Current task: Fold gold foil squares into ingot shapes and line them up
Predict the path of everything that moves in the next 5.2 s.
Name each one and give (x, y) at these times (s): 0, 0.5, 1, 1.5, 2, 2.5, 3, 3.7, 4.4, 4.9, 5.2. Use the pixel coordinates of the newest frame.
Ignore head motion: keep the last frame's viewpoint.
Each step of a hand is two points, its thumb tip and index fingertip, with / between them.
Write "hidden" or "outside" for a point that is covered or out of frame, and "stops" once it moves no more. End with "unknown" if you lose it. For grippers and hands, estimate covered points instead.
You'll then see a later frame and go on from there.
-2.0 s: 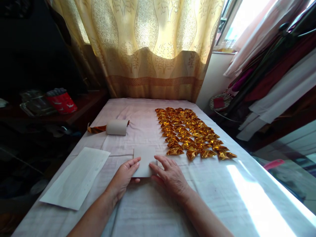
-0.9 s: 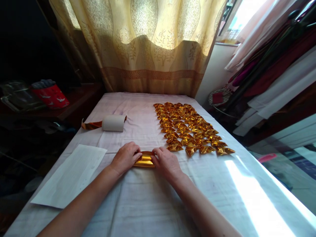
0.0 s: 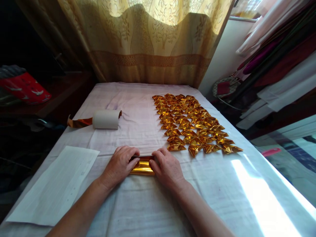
left hand: (137, 159)/(137, 158) (132, 161)/(133, 161) (133, 159)/(133, 159) (135, 159)/(135, 160) (139, 169)/(135, 165) (138, 173)/(135, 163) (142, 173)/(136, 162) (134, 175)/(136, 161) (128, 175)/(135, 163) (125, 176)/(131, 172) (126, 177)/(131, 172)
right hand: (152, 161)/(152, 159) (155, 160)/(153, 163) (154, 159)/(152, 161) (154, 158)/(153, 153) (146, 165)/(147, 167) (148, 174)/(147, 167) (154, 173)/(146, 168) (155, 173)/(146, 168) (157, 176)/(149, 170) (150, 178)/(147, 175) (150, 177)/(147, 175)

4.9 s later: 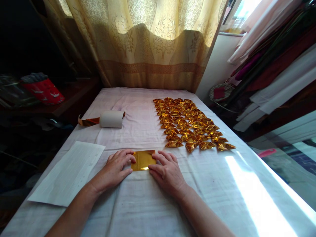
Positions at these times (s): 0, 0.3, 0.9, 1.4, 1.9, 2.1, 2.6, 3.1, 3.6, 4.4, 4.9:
left hand: (128, 168)/(134, 165) (129, 169)/(134, 164) (141, 168)/(139, 169) (136, 166)/(136, 167) (135, 161)/(131, 165) (135, 161)/(131, 165) (135, 162)/(130, 165) (135, 162)/(130, 165) (134, 161)/(131, 161) (142, 172)/(145, 165) (145, 177)/(148, 165)
right hand: (151, 170)/(148, 168) (150, 169)/(148, 167) (151, 168)/(149, 165) (154, 163)/(152, 164) (155, 160)/(155, 163) (155, 159)/(156, 163) (154, 160)/(157, 163) (155, 160)/(155, 158) (151, 161)/(152, 162) (151, 160)/(153, 160) (158, 160)/(153, 161)

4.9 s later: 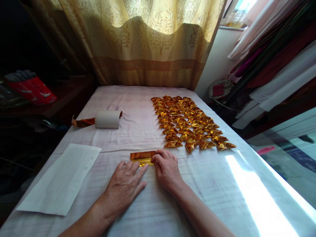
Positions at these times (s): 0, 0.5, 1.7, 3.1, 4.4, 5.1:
gold foil square with white backing: (143, 159) (143, 158) (143, 158) (143, 158) (139, 170) (144, 162)
left hand: (144, 180)/(147, 166) (138, 179)/(141, 168) (135, 173)/(136, 167) (133, 169)/(137, 165) (128, 163)/(126, 153) (122, 163)/(126, 154)
right hand: (157, 162)/(151, 162) (156, 162)/(151, 162) (162, 162)/(153, 157) (155, 162)/(153, 155) (153, 165)/(153, 153) (157, 158)/(159, 149)

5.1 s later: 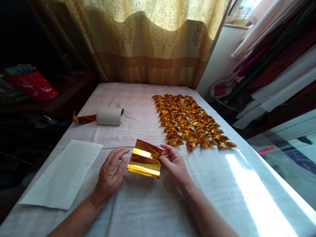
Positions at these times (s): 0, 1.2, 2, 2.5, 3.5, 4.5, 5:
left hand: (123, 160)/(128, 151) (132, 167)/(140, 163) (136, 171)/(140, 168) (139, 170)/(138, 171) (136, 164)/(135, 162) (140, 174)/(149, 167) (137, 167)/(138, 163)
right hand: (158, 156)/(160, 147) (156, 164)/(151, 147) (150, 168)/(147, 168) (155, 165)/(153, 165) (157, 161)/(156, 159) (159, 159)/(160, 160) (160, 159)/(158, 151)

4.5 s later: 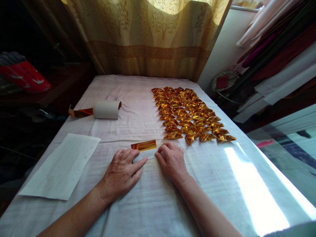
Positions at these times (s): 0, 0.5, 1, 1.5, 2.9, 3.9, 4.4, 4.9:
left hand: (138, 167)/(147, 160) (135, 160)/(136, 157) (138, 160)/(137, 151) (136, 160)/(137, 157) (142, 172)/(146, 156) (135, 157)/(140, 147) (145, 172)/(150, 161) (146, 172)/(148, 160)
right hand: (158, 153)/(158, 153) (158, 152)/(157, 144) (155, 155)/(155, 145) (154, 156)/(153, 144) (154, 159)/(154, 144) (152, 152)/(151, 154) stops

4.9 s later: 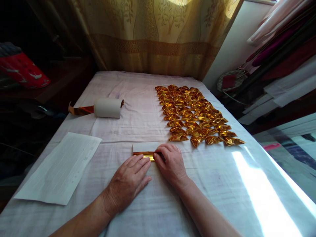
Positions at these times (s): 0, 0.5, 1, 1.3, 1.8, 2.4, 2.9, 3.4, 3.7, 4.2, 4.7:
left hand: (149, 176)/(152, 163) (148, 176)/(152, 162) (145, 173)/(149, 163) (138, 172)/(141, 165) (135, 170)/(137, 165) (135, 168)/(136, 165) (132, 167)/(135, 166) (140, 173)/(145, 167) (140, 172)/(146, 166) (139, 170)/(145, 166) (138, 169)/(145, 161)
right hand: (156, 152)/(155, 155) (153, 156)/(155, 157) (157, 157)/(155, 156) (159, 157)/(155, 156) (159, 156)/(155, 156) (158, 158)/(154, 156) (162, 157)/(153, 155) (148, 165)/(144, 162) stops

